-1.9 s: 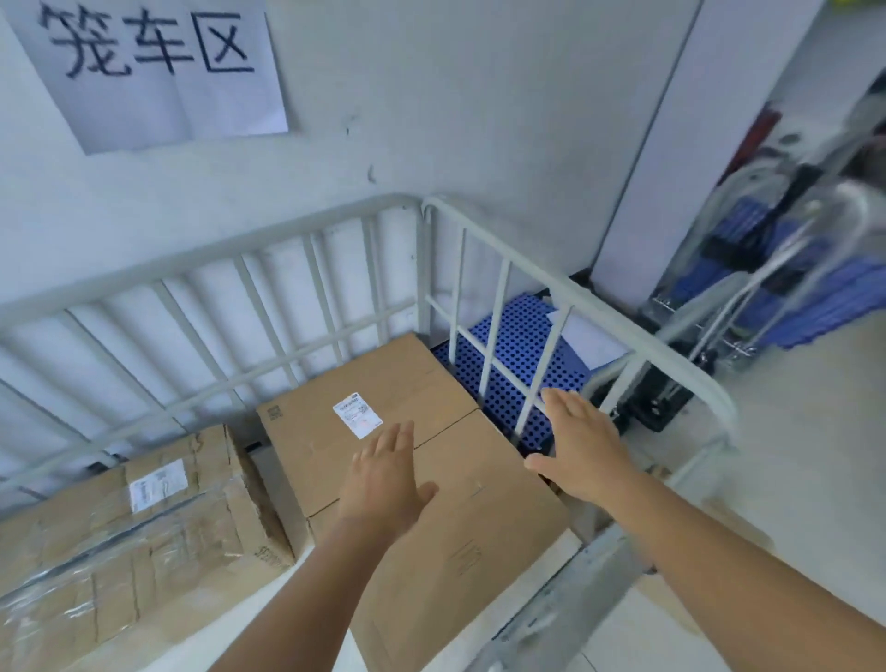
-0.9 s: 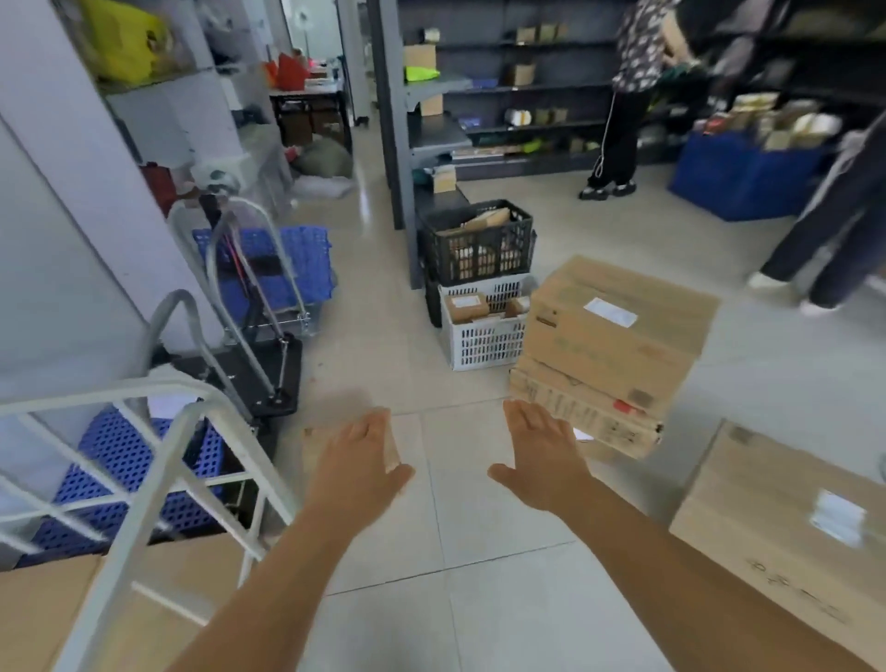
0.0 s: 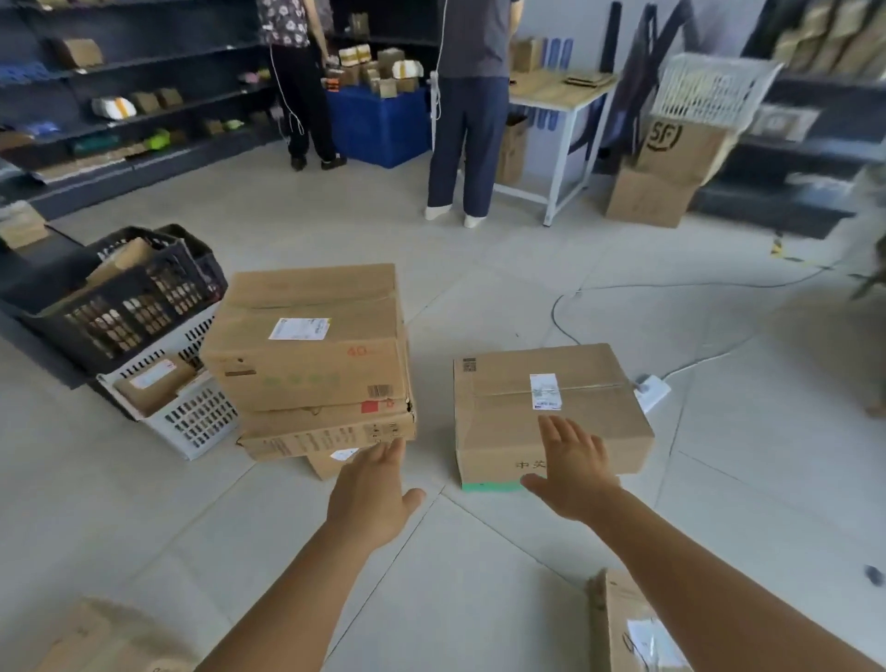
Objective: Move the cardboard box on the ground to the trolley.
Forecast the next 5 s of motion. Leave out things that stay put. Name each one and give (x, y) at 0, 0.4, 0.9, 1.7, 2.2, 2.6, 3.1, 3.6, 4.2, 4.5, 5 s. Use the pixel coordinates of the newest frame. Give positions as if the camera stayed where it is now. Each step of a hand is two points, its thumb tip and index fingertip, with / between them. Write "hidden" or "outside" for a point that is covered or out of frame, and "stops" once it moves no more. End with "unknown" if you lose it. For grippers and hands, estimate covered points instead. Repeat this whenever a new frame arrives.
large cardboard box with QR code: (548, 413) (548, 413) (548, 413) (543, 413) (543, 419) (550, 409) (564, 385) (577, 405) (508, 411) (430, 437) outside
left hand: (424, 477)/(400, 424) (470, 426)/(455, 387) (512, 376)/(491, 353) (486, 401)/(463, 384) (482, 410)/(448, 391) (487, 402)/(452, 382) (492, 380)/(449, 352) (474, 418)/(415, 375) (400, 493)/(319, 449) (283, 629)/(141, 600) unknown
right hand: (518, 467)/(543, 405) (581, 431)/(611, 388) (622, 379)/(639, 353) (604, 397)/(627, 380) (598, 400)/(623, 378) (610, 386)/(635, 362) (643, 366)/(672, 338) (693, 396)/(736, 354) (648, 385)/(675, 326) (577, 387)/(591, 319) (320, 511)/(335, 350)

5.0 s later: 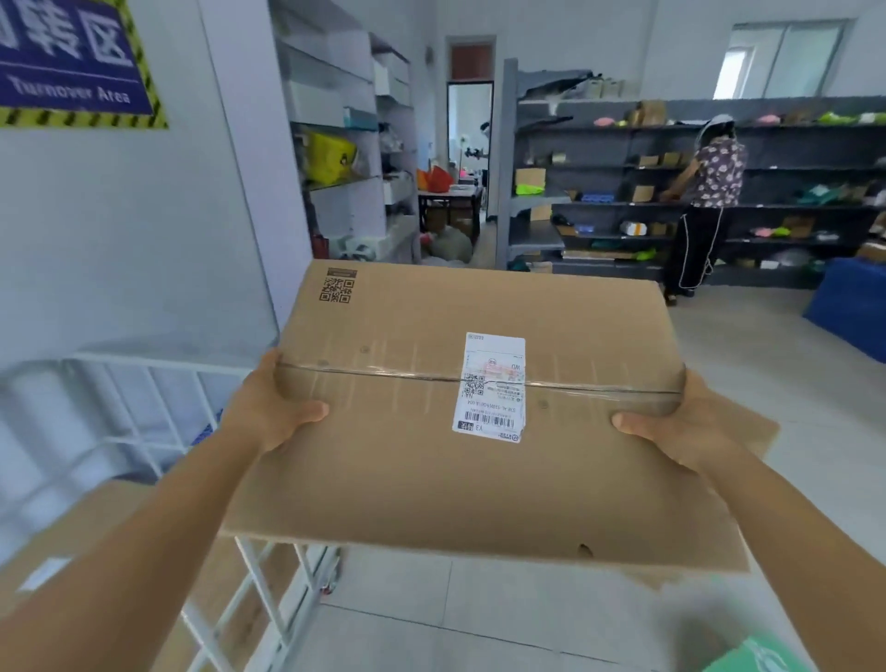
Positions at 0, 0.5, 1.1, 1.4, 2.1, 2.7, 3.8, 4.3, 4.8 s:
large cardboard box with QR code: (483, 409) (181, 402) outside outside outside outside outside outside outside
left hand: (326, 405)/(284, 353) outside outside outside outside outside outside outside outside
right hand: (611, 418)/(671, 377) (316, 383)/(380, 327) outside/(54, 354) outside outside outside outside outside outside

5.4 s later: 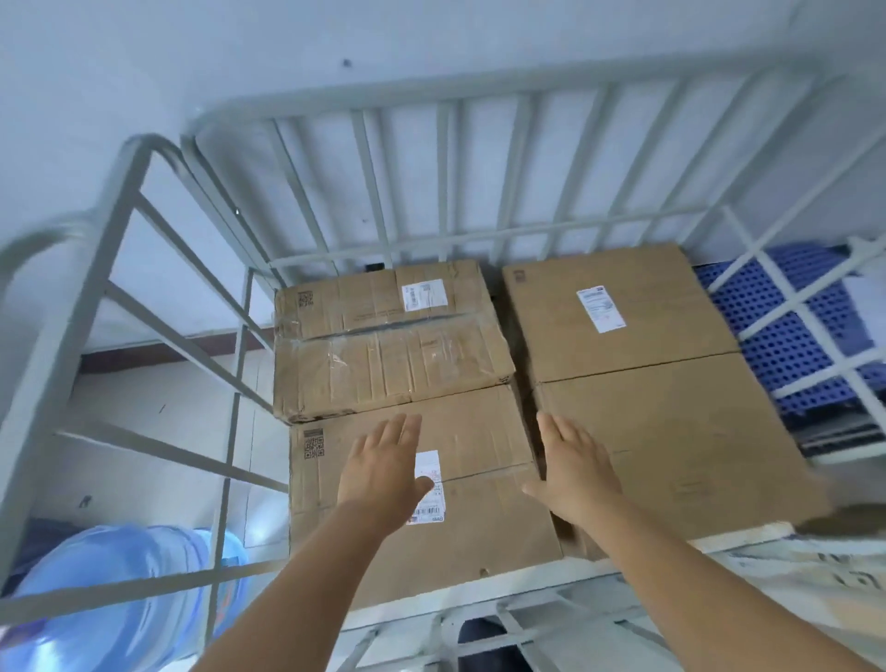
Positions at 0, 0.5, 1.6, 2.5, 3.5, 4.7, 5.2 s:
left hand: (432, 464)/(416, 399) (672, 592)/(684, 465) unknown
right hand: (521, 473)/(541, 402) (790, 647)/outside unknown

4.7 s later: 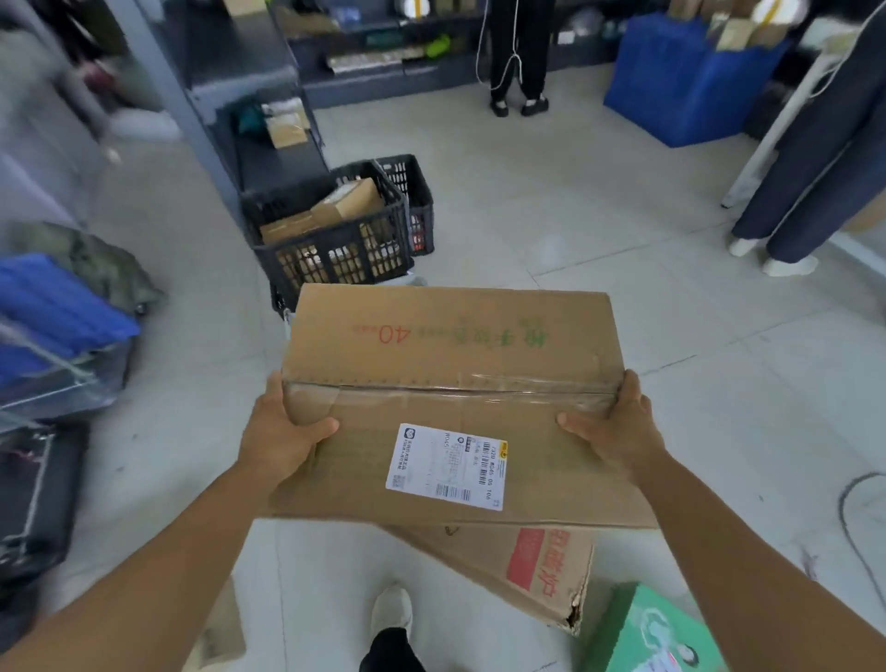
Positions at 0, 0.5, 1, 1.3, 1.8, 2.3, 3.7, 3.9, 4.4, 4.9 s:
cardboard box with red 40 and green print: (454, 405) (248, 425) outside hidden hidden hidden hidden hidden outside outside
left hand: (336, 422)/(287, 374) (6, 561)/outside unknown
right hand: (559, 415)/(607, 380) (371, 390)/(422, 312) outside unknown

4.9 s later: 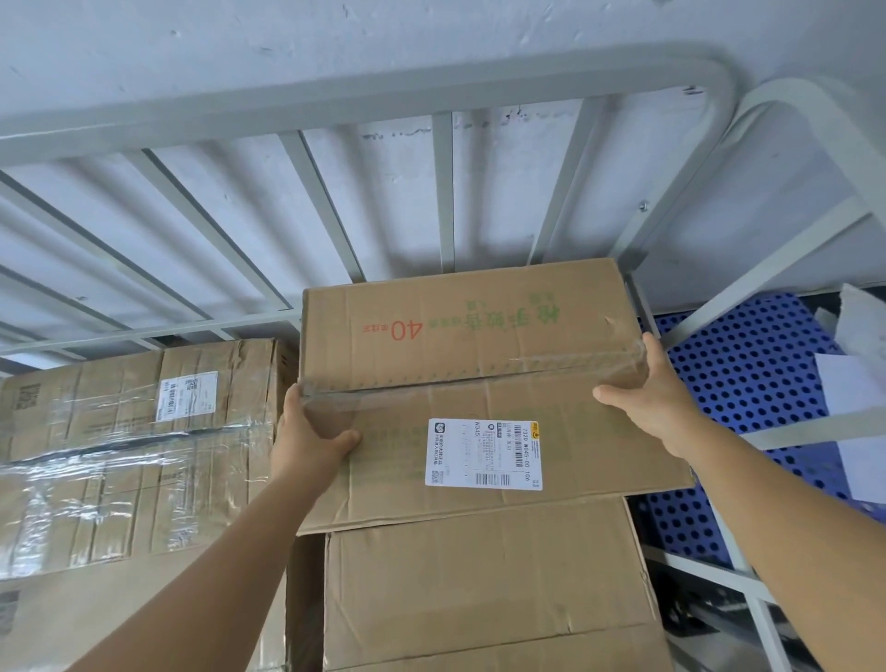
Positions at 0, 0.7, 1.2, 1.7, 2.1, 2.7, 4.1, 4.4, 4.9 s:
left hand: (357, 431)/(299, 381) (370, 458)/(326, 390) outside/(484, 556) unknown
right hand: (594, 389)/(648, 330) (596, 450)/(645, 364) outside unknown

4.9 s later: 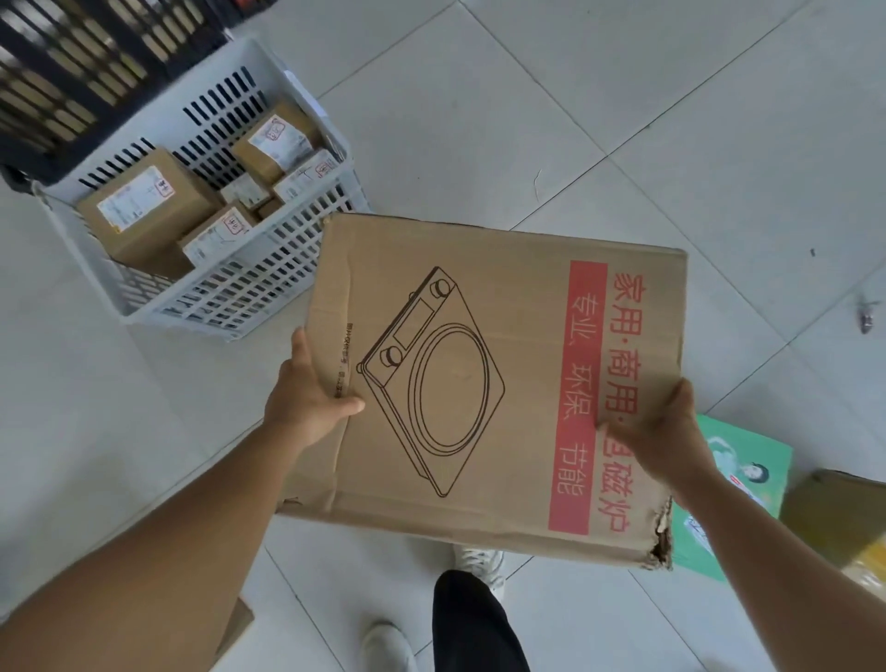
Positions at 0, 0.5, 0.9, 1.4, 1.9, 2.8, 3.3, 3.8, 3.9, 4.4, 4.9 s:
flat induction cooker box: (491, 388) (461, 378) (191, 519) hidden hidden hidden hidden hidden hidden outside outside
left hand: (367, 405)/(306, 327) (272, 442)/(156, 347) outside unknown
right hand: (597, 432)/(651, 392) (622, 442)/(688, 385) outside/(754, 562) unknown

